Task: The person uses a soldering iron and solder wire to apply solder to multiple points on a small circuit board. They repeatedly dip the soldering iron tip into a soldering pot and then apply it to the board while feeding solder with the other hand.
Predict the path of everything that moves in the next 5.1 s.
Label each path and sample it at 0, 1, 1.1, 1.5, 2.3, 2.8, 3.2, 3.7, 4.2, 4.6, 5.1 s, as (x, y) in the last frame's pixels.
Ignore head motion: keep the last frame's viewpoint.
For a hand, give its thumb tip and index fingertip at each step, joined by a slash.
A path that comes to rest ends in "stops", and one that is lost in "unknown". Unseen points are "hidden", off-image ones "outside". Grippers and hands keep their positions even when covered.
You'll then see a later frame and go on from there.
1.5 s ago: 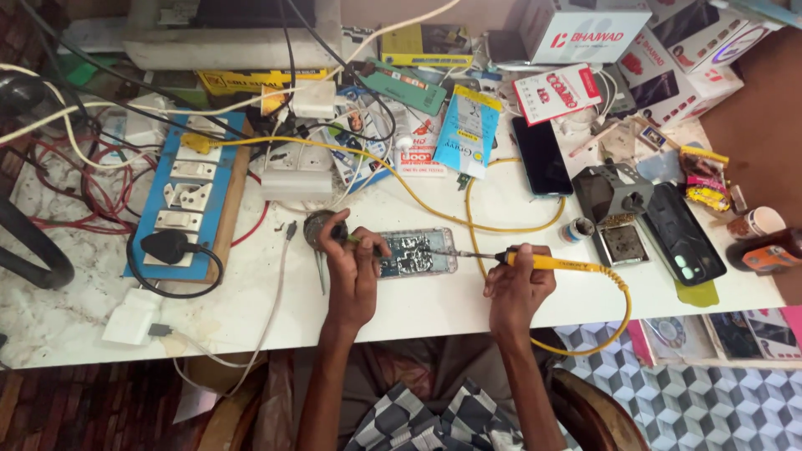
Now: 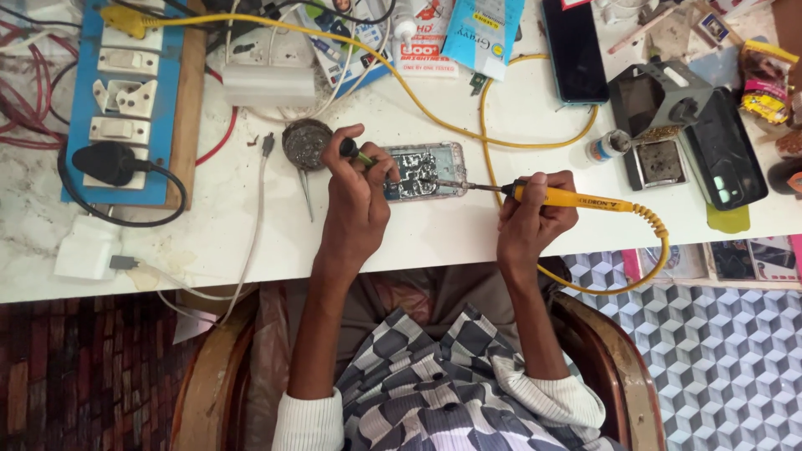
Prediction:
yellow soldering iron: (539, 194) (543, 195) (541, 197) (537, 202) (532, 198) (546, 198) (573, 194) (562, 185) (570, 180) (584, 161) (592, 200)
green and black screwdriver: (363, 159) (366, 158) (367, 160) (379, 159) (375, 158) (390, 158) (393, 157) (400, 147) (393, 146) (385, 140) (394, 135)
left hand: (382, 157)/(363, 128) (379, 164)/(364, 132) (382, 161)/(366, 135) (395, 159)/(380, 131) (392, 155)/(376, 122) (407, 157)/(389, 123) (410, 158)/(393, 119) (415, 148)/(401, 110) (408, 146)/(393, 110) (402, 142)/(388, 109) (409, 142)/(396, 106)
right hand: (542, 174)/(530, 191) (542, 176)/(528, 192) (541, 177)/(527, 191) (534, 182)/(524, 197) (530, 180)/(517, 197) (546, 177)/(535, 186) (582, 174)/(558, 184) (566, 166)/(543, 179) (575, 162)/(552, 177) (594, 142)/(570, 153) (606, 182)/(578, 189)

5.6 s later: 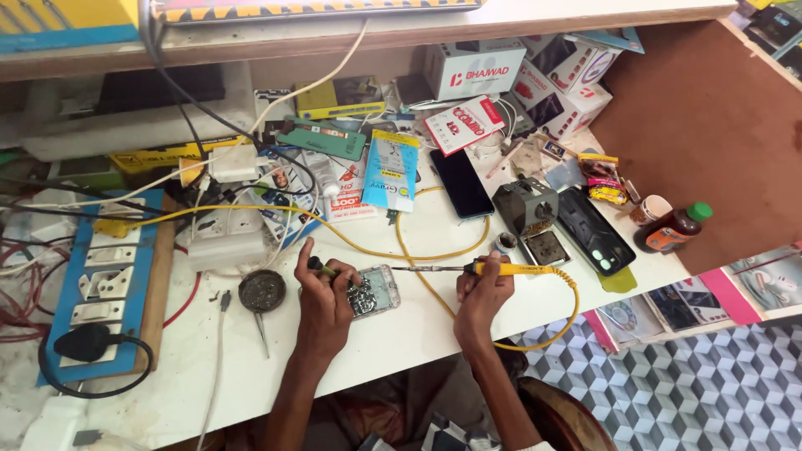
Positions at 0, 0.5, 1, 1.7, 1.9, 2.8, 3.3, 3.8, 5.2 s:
yellow soldering iron: (496, 269) (491, 274) (486, 266) (462, 260) stops
right hand: (497, 251)/(482, 267) (496, 261)/(478, 267) (489, 249)/(474, 267) (457, 244)/(448, 261) (457, 242)/(448, 257) (455, 243)/(450, 261) stops

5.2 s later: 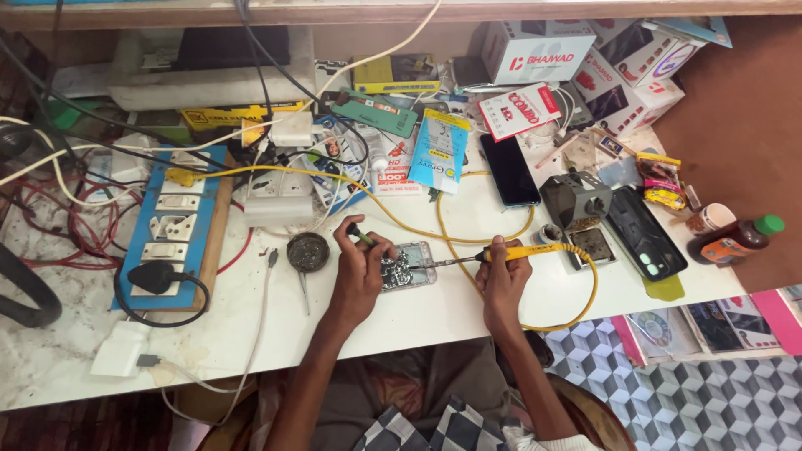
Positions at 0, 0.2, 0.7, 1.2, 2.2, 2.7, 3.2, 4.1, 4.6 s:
yellow soldering iron: (505, 253) (510, 255) (535, 254) (530, 259) (527, 241) (522, 261) (526, 266) (517, 264) (503, 249)
right hand: (501, 237)/(496, 259) (505, 239)/(499, 261) (539, 242)/(521, 247) (541, 250)/(518, 249) (528, 235)/(511, 232) (526, 244)/(511, 258) (527, 252)/(511, 259) (515, 252)/(508, 259) (503, 236)/(490, 246)

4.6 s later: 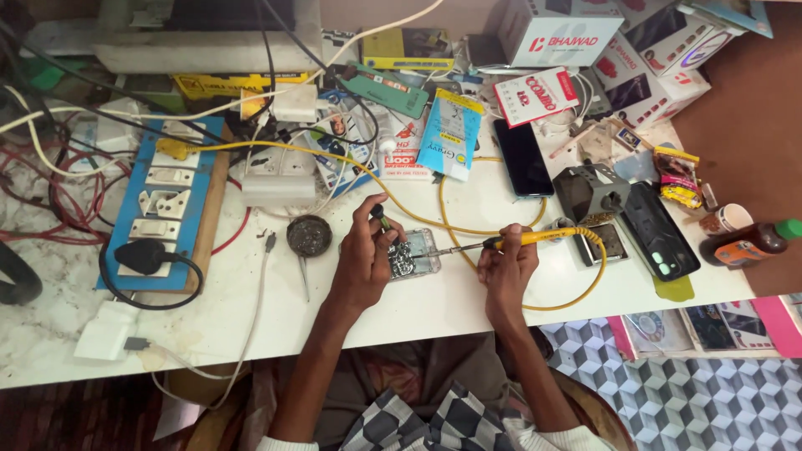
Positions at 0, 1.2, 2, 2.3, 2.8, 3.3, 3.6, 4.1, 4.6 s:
yellow soldering iron: (516, 239) (513, 237) (518, 246) (513, 243) (529, 246) (547, 226) (564, 260) (543, 256) (549, 250)
right hand: (518, 226)/(502, 236) (515, 223)/(502, 235) (520, 231)/(508, 246) (511, 230)/(501, 243) (531, 235)/(518, 238) (547, 218)/(543, 218) (574, 243)/(562, 255) (551, 251)/(529, 242) (560, 245)/(535, 244)

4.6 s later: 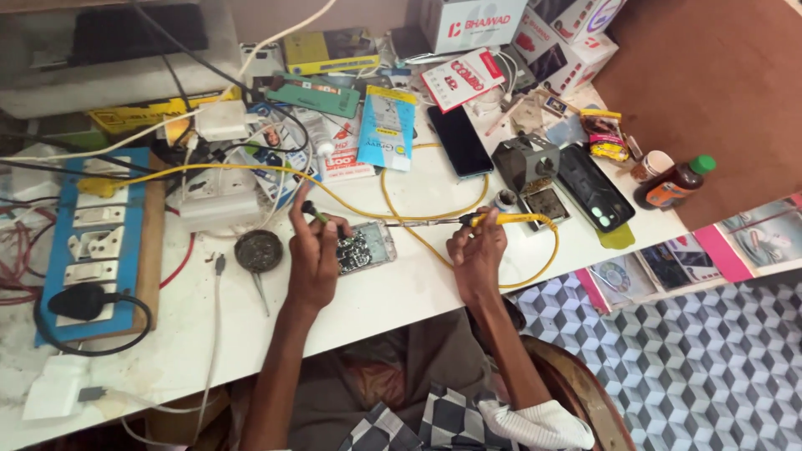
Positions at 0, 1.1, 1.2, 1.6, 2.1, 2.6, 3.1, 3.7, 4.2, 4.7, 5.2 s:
yellow soldering iron: (490, 219) (455, 213) (458, 213) (456, 213) (458, 213) (454, 216) (470, 213) (478, 207) (472, 211) (479, 207) (487, 202)
left hand: (331, 221)/(308, 182) (337, 226)/(317, 193) (339, 227)/(319, 194) (337, 227)/(319, 194) (337, 227)/(317, 192) (336, 226)/(314, 191) (332, 223)/(310, 191) (330, 224)/(311, 192) (330, 225)/(313, 197) (329, 223)/(311, 192) (323, 223)/(305, 193)
right hand: (499, 213)/(477, 216) (452, 202)/(440, 215) (454, 200)/(442, 213) (451, 201)/(442, 216) (454, 201)/(443, 214) (449, 204)/(442, 220) (466, 204)/(455, 215) (478, 196)/(461, 208) (472, 196)/(464, 215) (482, 201)/(463, 207) (491, 199)/(477, 194)

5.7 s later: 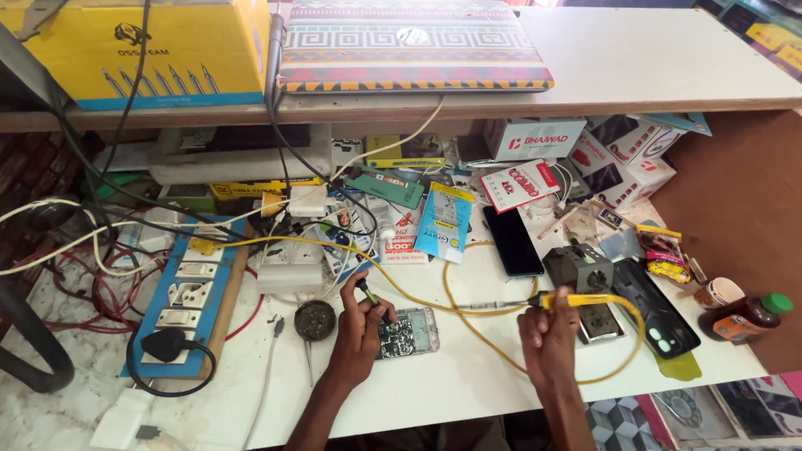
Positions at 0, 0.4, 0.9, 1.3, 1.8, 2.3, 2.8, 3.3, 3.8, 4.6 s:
yellow soldering iron: (561, 301) (535, 303) (534, 303) (529, 308) (528, 306) (530, 302) (507, 303) stops
right hand: (565, 293)/(550, 308) (540, 295)/(521, 298) (532, 290)/(520, 305) (522, 294)/(517, 311) (526, 293)/(508, 302) (528, 289)/(511, 299) (502, 291)/(487, 302) (499, 291)/(483, 299) (499, 289)/(484, 299) (500, 291)/(489, 304)

